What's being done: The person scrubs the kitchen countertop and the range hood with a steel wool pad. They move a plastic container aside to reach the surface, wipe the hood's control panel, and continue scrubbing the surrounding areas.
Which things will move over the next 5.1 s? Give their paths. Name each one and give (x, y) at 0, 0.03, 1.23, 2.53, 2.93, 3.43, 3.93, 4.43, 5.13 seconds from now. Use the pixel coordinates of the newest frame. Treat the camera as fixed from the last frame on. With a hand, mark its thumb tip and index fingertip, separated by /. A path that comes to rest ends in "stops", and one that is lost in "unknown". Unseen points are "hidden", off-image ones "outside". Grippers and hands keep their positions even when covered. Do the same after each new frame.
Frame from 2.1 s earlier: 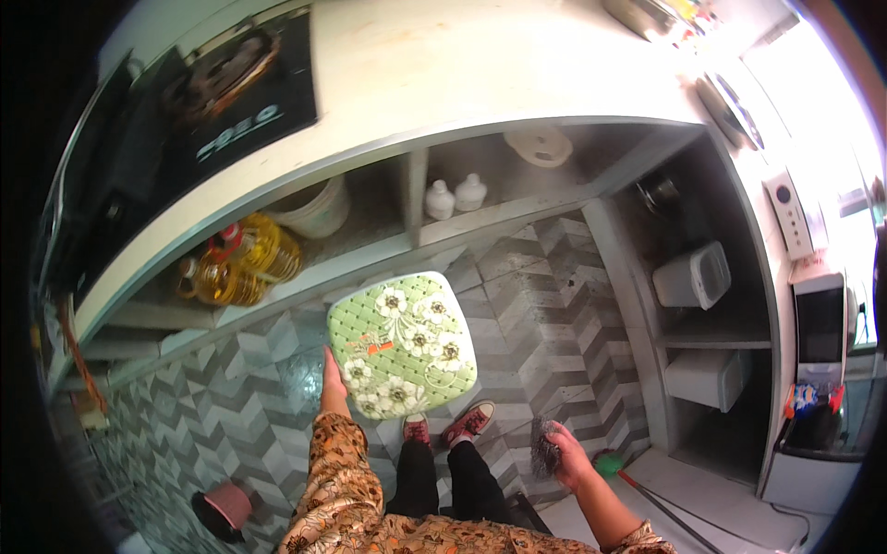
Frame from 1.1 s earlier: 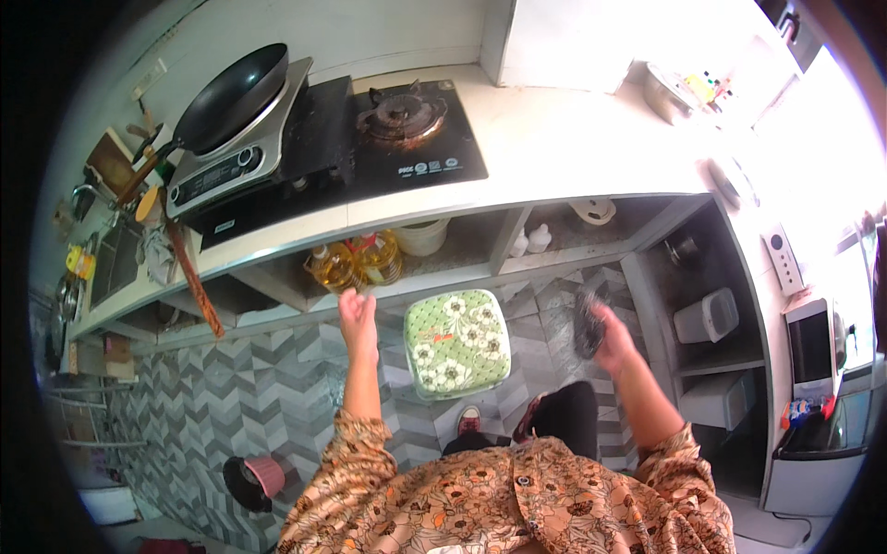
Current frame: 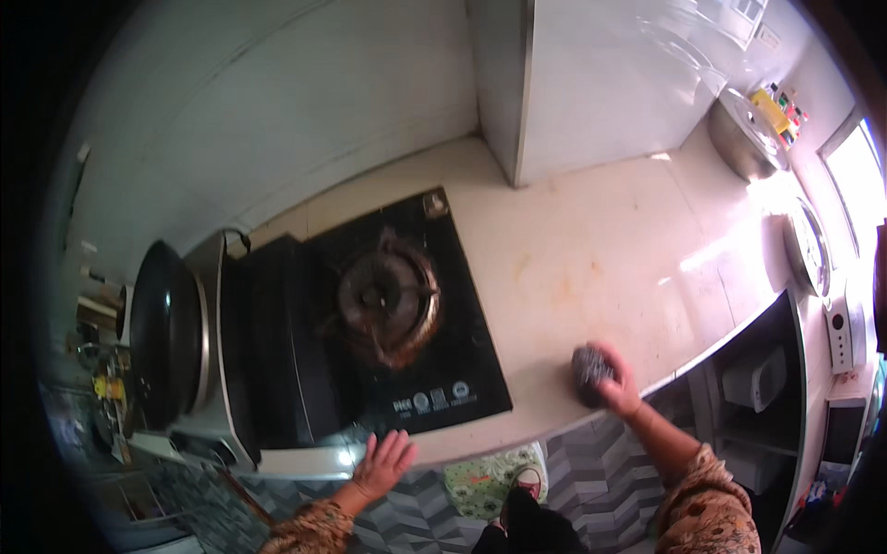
steel wool pad: (590, 374) (586, 376) (549, 367) hidden hidden hidden hidden hidden hidden
left hand: (401, 462)/(413, 445) (400, 462)/(412, 446) (93, 415)/(93, 347) unknown
right hand: (597, 384)/(590, 346) (594, 384)/(588, 348) (552, 362)/(559, 338) unknown

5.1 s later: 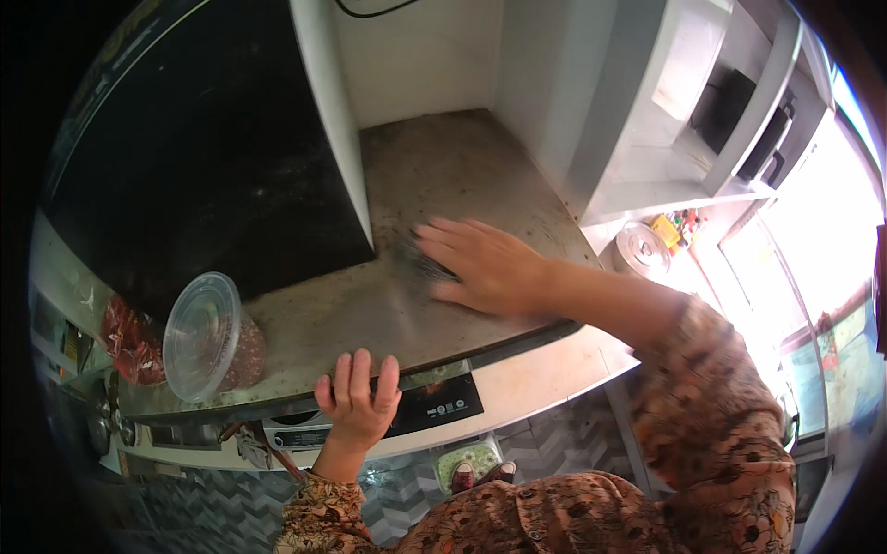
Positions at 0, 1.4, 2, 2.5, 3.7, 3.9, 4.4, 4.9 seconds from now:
steel wool pad: (423, 262) hidden (402, 162) (481, 122) (480, 113) (424, 136) (400, 249) (387, 316)
left hand: (374, 376)/(391, 361) (421, 383)/(413, 364) (406, 380)/(408, 366) (412, 379)/(408, 362) (419, 386)/(407, 367) (415, 384)/(406, 366) (392, 373)/(400, 361) (394, 366)/(401, 348)
right hand: (451, 268)/(438, 227) (433, 127)/(435, 117) (415, 177)/(418, 162) (486, 136)/(490, 136) (477, 130)/(487, 127) (424, 146)/(430, 134) (422, 272)/(402, 231) (430, 334)/(407, 292)

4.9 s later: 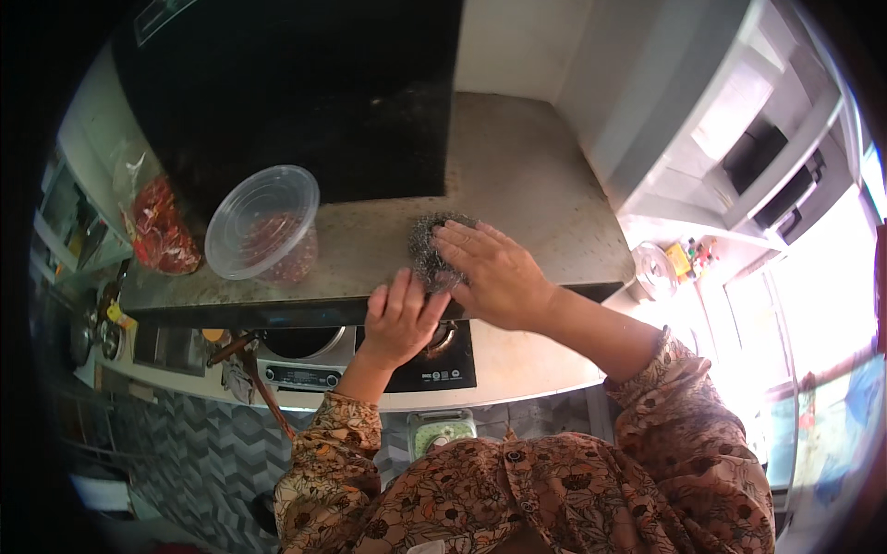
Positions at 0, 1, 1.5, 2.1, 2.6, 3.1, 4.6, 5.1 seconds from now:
steel wool pad: (441, 249) (477, 227) (547, 182) (495, 188) (468, 224) (468, 224) (257, 217) (273, 216)
clear lidded plastic container: (266, 227) (266, 227) (274, 220) (212, 252) (223, 399) (223, 426) (228, 431) (237, 433)
left hand: (426, 304)/(444, 283) (204, 293)/(222, 286) (207, 219)/(216, 250) (157, 284)/(160, 293) (188, 434)/(192, 415) (196, 458)/(199, 446) (204, 464)/(209, 459) (212, 469)/(215, 465)
right hand: (470, 277)/(457, 236) (480, 241)/(484, 212) (546, 195)/(551, 177) (502, 203)/(507, 175) (397, 305)/(366, 244) (441, 256)/(425, 195) (271, 245)/(261, 225) (280, 252)/(266, 230)

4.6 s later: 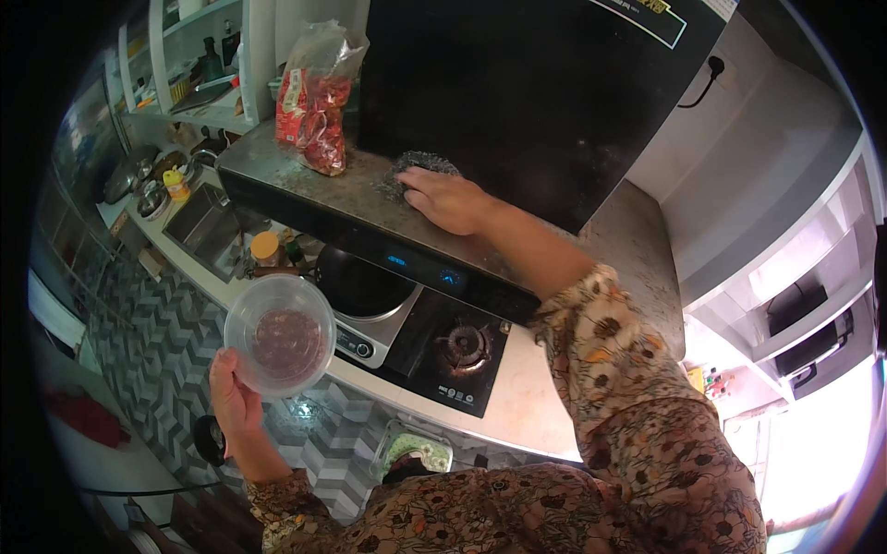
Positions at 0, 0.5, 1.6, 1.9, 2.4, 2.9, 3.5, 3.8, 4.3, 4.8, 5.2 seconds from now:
steel wool pad: (423, 172) (442, 179) (552, 238) (454, 200) (433, 216) (505, 263) (575, 278) (566, 280) (561, 269) (547, 279) (590, 241)
clear lidded plastic container: (280, 335) (286, 343) (276, 358) (295, 336) (291, 331) (289, 317) (284, 313) (285, 314) (288, 315) (298, 302) (289, 322)
left hand: (227, 352)/(234, 351) (230, 362)/(235, 361) (229, 373)/(233, 377) (244, 352)/(246, 353) (241, 350)/(245, 347) (235, 336)/(241, 331) (229, 325)/(240, 318) (230, 325)/(240, 318) (231, 329)/(241, 321) (237, 311)/(249, 298) (231, 336)/(246, 325)
right hand: (421, 201)/(412, 181) (430, 211)/(418, 187) (539, 257)/(540, 226) (460, 219)/(457, 194) (435, 245)/(429, 213) (499, 292)/(487, 266) (583, 291)/(575, 267) (581, 300)/(570, 275) (563, 287)/(560, 267) (563, 293)/(556, 269) (587, 269)/(586, 251)

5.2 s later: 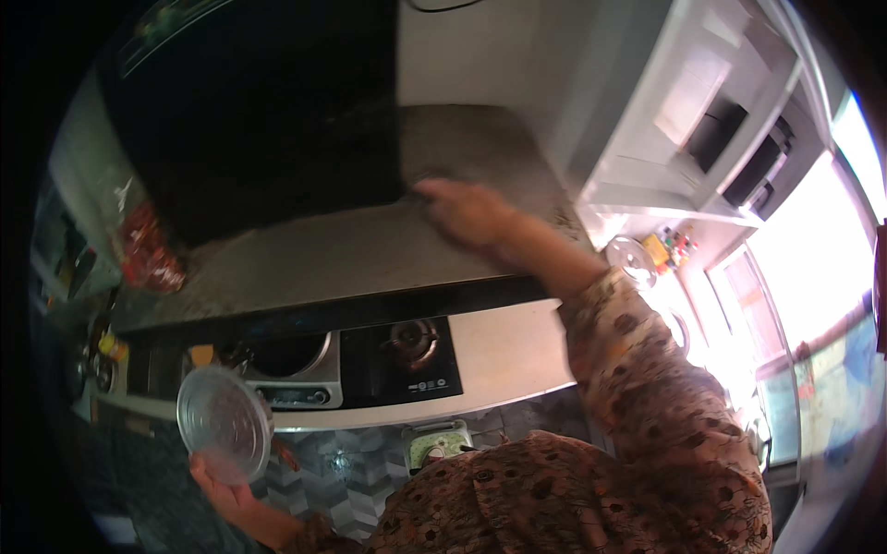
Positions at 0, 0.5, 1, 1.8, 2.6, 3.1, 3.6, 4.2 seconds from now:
steel wool pad: (430, 190) (461, 196) (487, 179) stops
clear lidded plastic container: (224, 424) (400, 308) (657, 183) hidden (648, 169) stops
plastic bag of dried chilies: (147, 245) (147, 245) (147, 245) (147, 245) (140, 237) (106, 214) (701, 177) (630, 169)
left hand: (195, 461)/(201, 445) (272, 317)/(284, 308) (649, 148)/(644, 155) (716, 211)/(722, 143) (115, 231)/(113, 228) unknown
right hand: (441, 220)/(432, 202) (438, 245)/(434, 210) (477, 258)/(437, 229) (553, 423)/(556, 409) (527, 419)/(525, 414) (526, 443)/(522, 439) (527, 468)/(526, 465) (527, 493)/(528, 489)

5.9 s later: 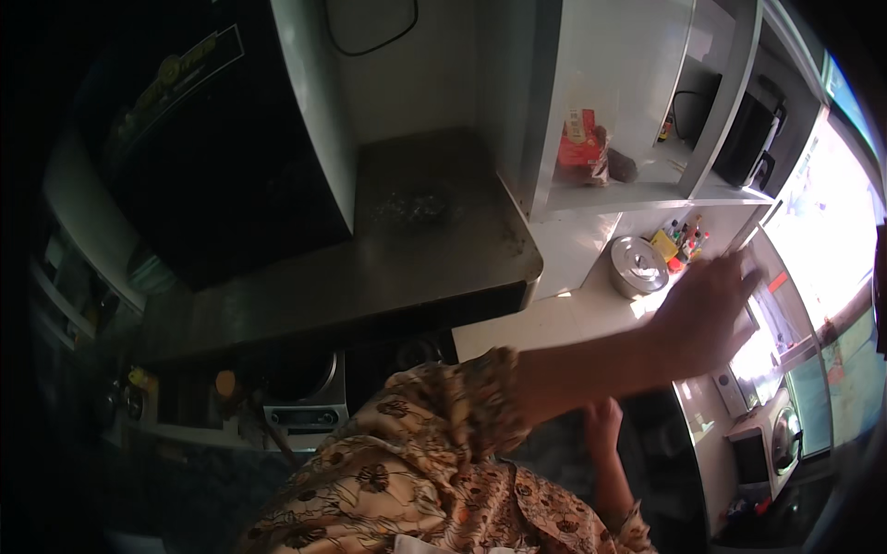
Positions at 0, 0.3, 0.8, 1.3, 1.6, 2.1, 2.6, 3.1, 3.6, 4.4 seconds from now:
steel wool pad: (420, 209) (420, 209) (440, 210) (370, 224) (371, 221) (374, 215) (365, 221) (360, 214) (356, 208) (379, 184)
left hand: (725, 318)/(731, 264) (404, 319)/(392, 295) (268, 329)/(263, 319) (274, 326)/(265, 308) (276, 312)/(262, 290) (242, 337)/(225, 312) (169, 325)/(165, 320) (180, 309)/(172, 305) (168, 340)/(160, 332) (166, 330)/(155, 323)
right hand: (575, 418)/(581, 402) (425, 240)/(422, 197) (443, 234)/(451, 209) (377, 230)/(377, 219) (388, 135)/(393, 136) (376, 232)/(387, 209) (365, 250)/(376, 218) (397, 171)/(393, 168) (359, 220)/(370, 208) (379, 196)/(389, 186)

